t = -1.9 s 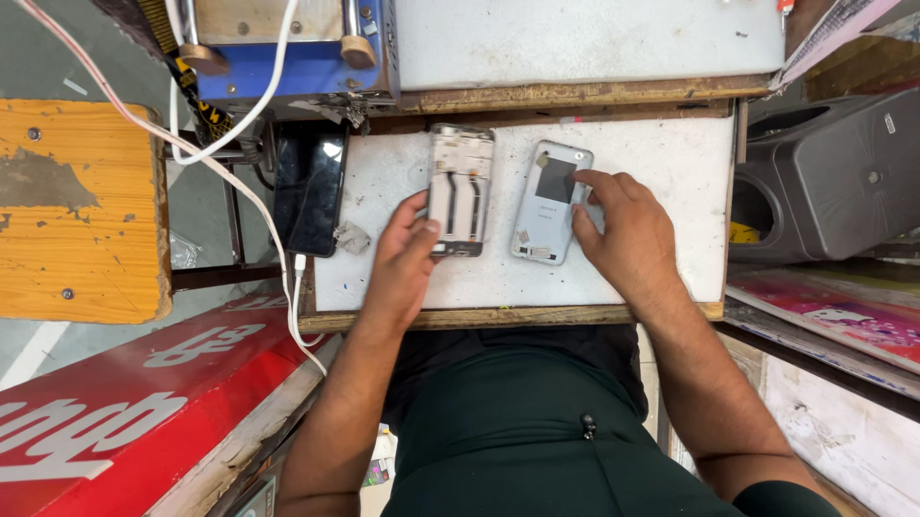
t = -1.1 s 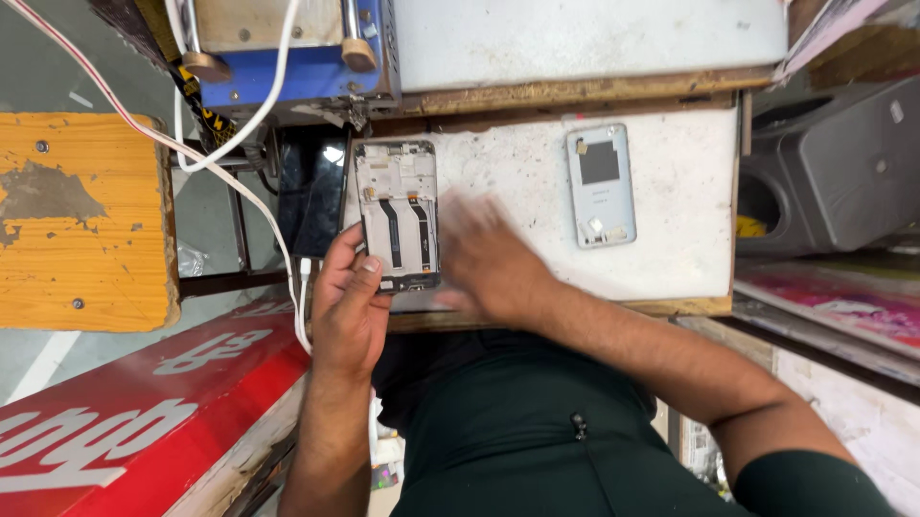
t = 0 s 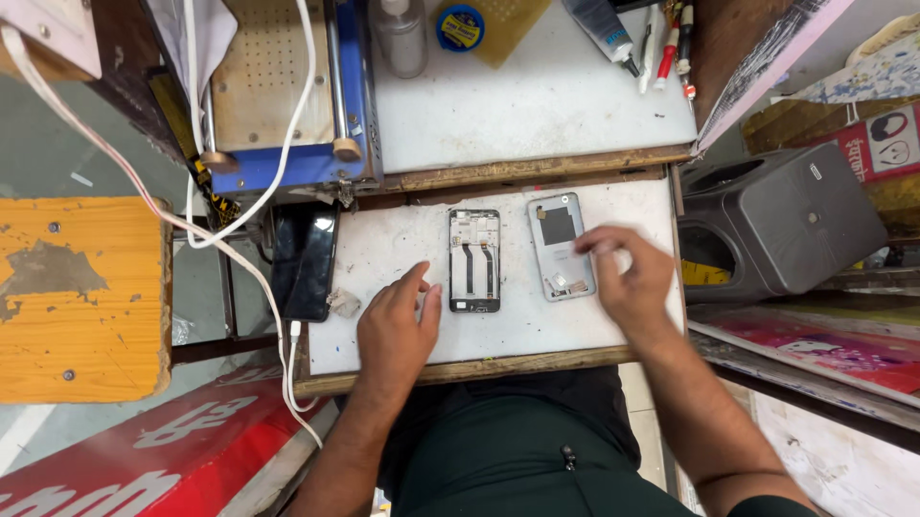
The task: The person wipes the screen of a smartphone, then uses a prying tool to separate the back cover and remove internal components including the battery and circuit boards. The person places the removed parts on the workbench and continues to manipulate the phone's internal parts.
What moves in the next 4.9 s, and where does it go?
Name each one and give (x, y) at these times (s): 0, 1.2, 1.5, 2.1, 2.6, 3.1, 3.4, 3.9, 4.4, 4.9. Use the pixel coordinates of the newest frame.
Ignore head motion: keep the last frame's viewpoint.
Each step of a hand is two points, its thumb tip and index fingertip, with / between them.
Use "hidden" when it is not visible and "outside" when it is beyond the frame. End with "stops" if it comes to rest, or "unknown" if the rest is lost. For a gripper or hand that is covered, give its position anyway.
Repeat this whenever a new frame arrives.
red screwdriver with white cap: (667, 55) (502, 281) (462, 336) (419, 283) (431, 286) hidden hidden hidden (452, 297) (455, 296)
left hand: (439, 294)/(427, 267) (425, 301)/(425, 284) (463, 322)/(458, 293) (440, 297)/(398, 263) (450, 294)/(426, 268) (453, 303)/(452, 291) (456, 307)/(467, 286) (465, 289)/(459, 264) (453, 294)/(453, 271) (463, 296)/(458, 274)

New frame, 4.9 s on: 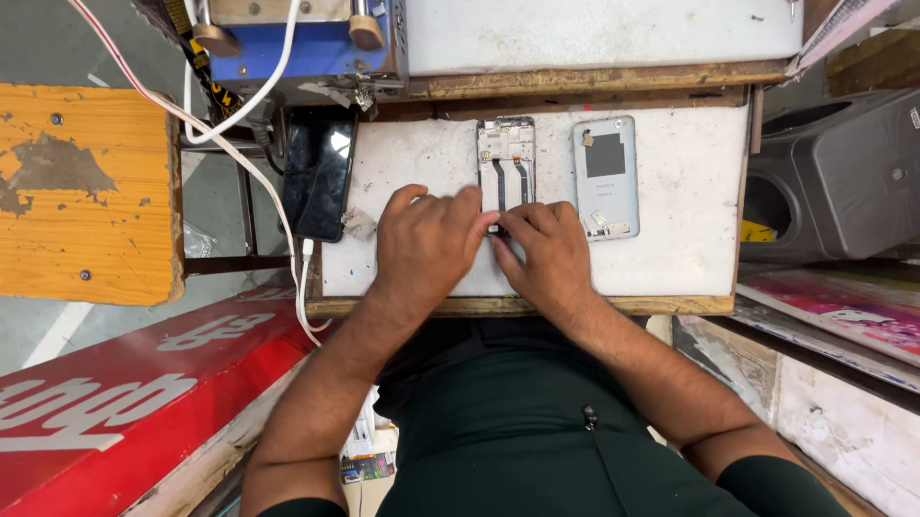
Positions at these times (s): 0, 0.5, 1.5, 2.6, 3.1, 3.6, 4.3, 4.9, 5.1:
red screwdriver with white cap: (480, 221) (483, 221) (415, 220) (514, 213) hidden hidden hidden hidden hidden
left hand: (488, 225)/(486, 200) (480, 223)/(478, 201) (435, 216)/(402, 176) (535, 219)/(527, 177) (538, 230)/(552, 201) (539, 231)/(555, 207) (541, 225)/(560, 213) (554, 225)/(558, 202) (541, 231)/(558, 206)
right hand: (499, 244)/(502, 217) (498, 241)/(496, 215) (528, 226)/(543, 217) (531, 257)/(548, 228) (532, 255)/(548, 234) (552, 248)/(558, 220) (546, 245)/(546, 220) stops

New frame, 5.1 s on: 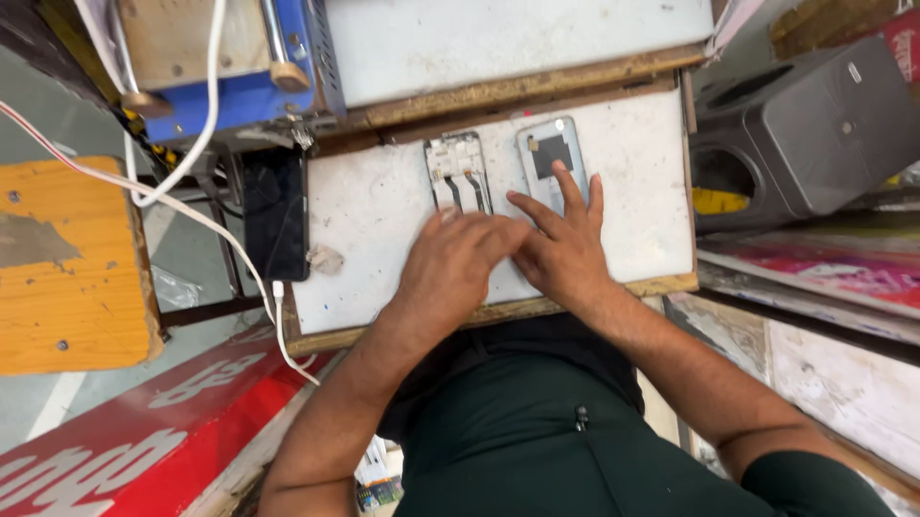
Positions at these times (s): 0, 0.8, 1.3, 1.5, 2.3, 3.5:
red screwdriver with white cap: hidden (460, 226) (417, 231) (423, 244) hidden hidden
left hand: (497, 238)/(508, 212) (492, 227)/(463, 198) (450, 230)/(412, 201) (450, 243)/(419, 218) (470, 254)/(468, 230) (462, 250)/(466, 226)
right hand: (511, 246)/(509, 226) (510, 246)/(506, 225) (562, 219)/(552, 206) (551, 229)/(536, 209) (481, 255)/(474, 220) (477, 256)/(479, 230)

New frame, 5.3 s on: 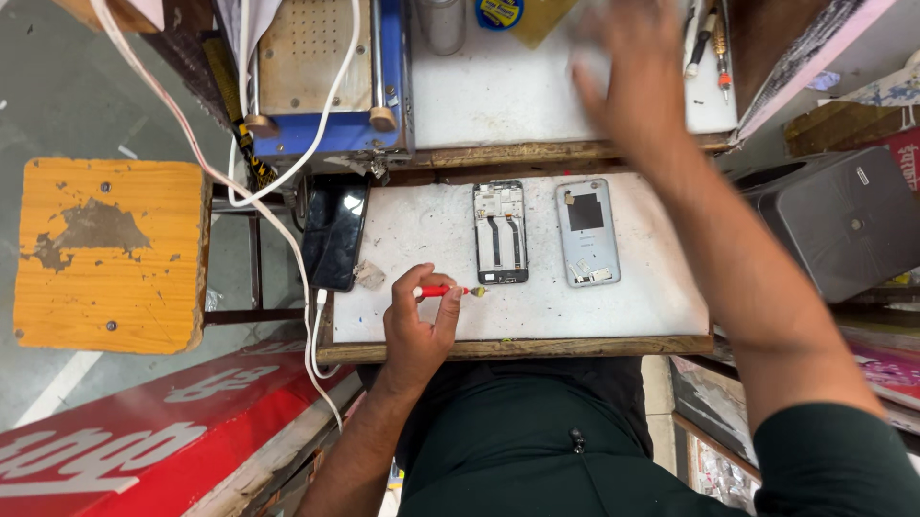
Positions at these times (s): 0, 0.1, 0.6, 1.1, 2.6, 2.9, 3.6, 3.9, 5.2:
left hand: (456, 290)/(430, 268) (456, 290)/(429, 265) (459, 284)/(436, 255) (449, 289)/(422, 261) (481, 291)/(482, 266) (486, 286)/(480, 265) (482, 290)/(486, 267) (484, 285)/(478, 266) (481, 290)/(492, 270)
right hand: (575, 67)/(584, 34) (559, 164)/(560, 151) (507, 324)/(502, 314) (504, 309)/(498, 293) (508, 295)/(504, 270) (508, 293)/(504, 270) (507, 296)/(504, 269) (509, 298)/(505, 271) (513, 300)/(509, 270)

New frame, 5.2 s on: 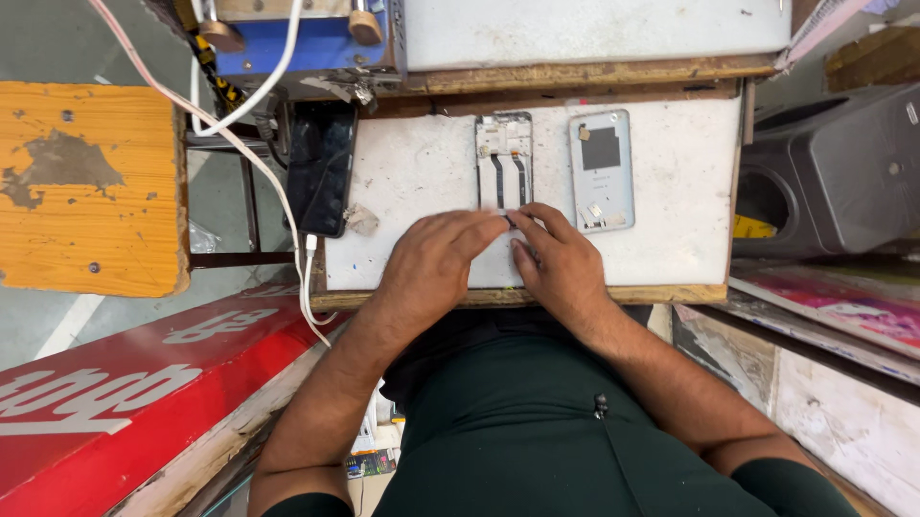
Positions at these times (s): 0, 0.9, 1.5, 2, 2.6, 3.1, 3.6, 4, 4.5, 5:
left hand: (480, 234)/(492, 212) (482, 227)/(482, 207) (471, 225)/(461, 197) (472, 229)/(466, 205) (487, 229)/(482, 204) (488, 230)/(474, 201) (481, 239)/(455, 209) (488, 228)/(463, 196) (503, 235)/(509, 208) (522, 224)/(521, 200)
right hand: (516, 246)/(512, 213) (499, 240)/(498, 214) (498, 239)/(497, 213) (502, 240)/(500, 214) (505, 241)/(503, 217) (503, 241)/(499, 216) (499, 246)/(502, 234) (613, 206)/(609, 192) (524, 244)/(525, 195) (527, 238)/(527, 187)

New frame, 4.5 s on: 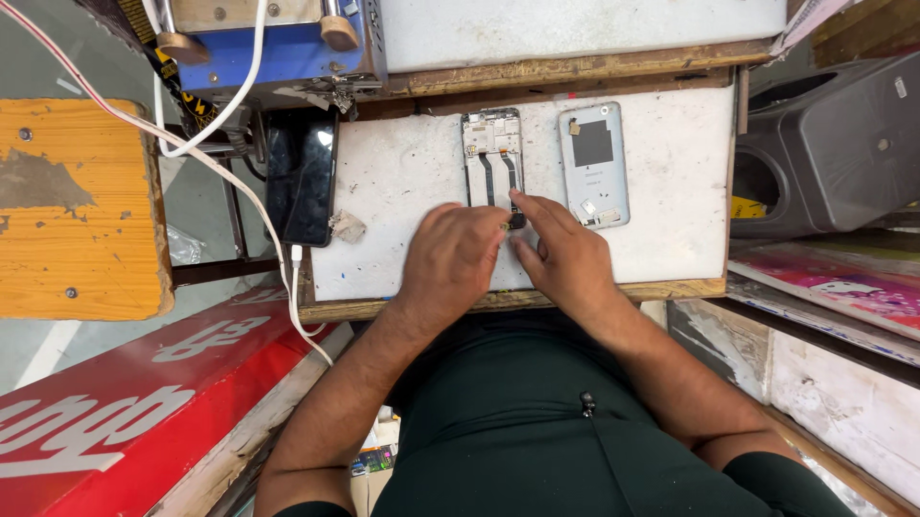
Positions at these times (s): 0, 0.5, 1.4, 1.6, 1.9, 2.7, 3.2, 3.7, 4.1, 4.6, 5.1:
left hand: (497, 241)/(503, 216) (516, 228)/(514, 205) (518, 241)/(525, 220) (521, 232)/(518, 204) (516, 232)/(526, 204) (518, 216)/(497, 184) (526, 229)/(536, 202) (526, 226)/(542, 204) (528, 226)/(547, 214) (524, 231)/(558, 209) (534, 227)/(553, 202)
right hand: (518, 246)/(518, 197) (521, 239)/(519, 188) (523, 235)/(524, 186) (524, 240)/(526, 188) (524, 240)/(525, 188) (583, 217)/(588, 210) (566, 235)/(566, 213) (531, 249)/(541, 230) (530, 247)/(541, 229) (531, 243)/(543, 229) (531, 238)/(541, 221)

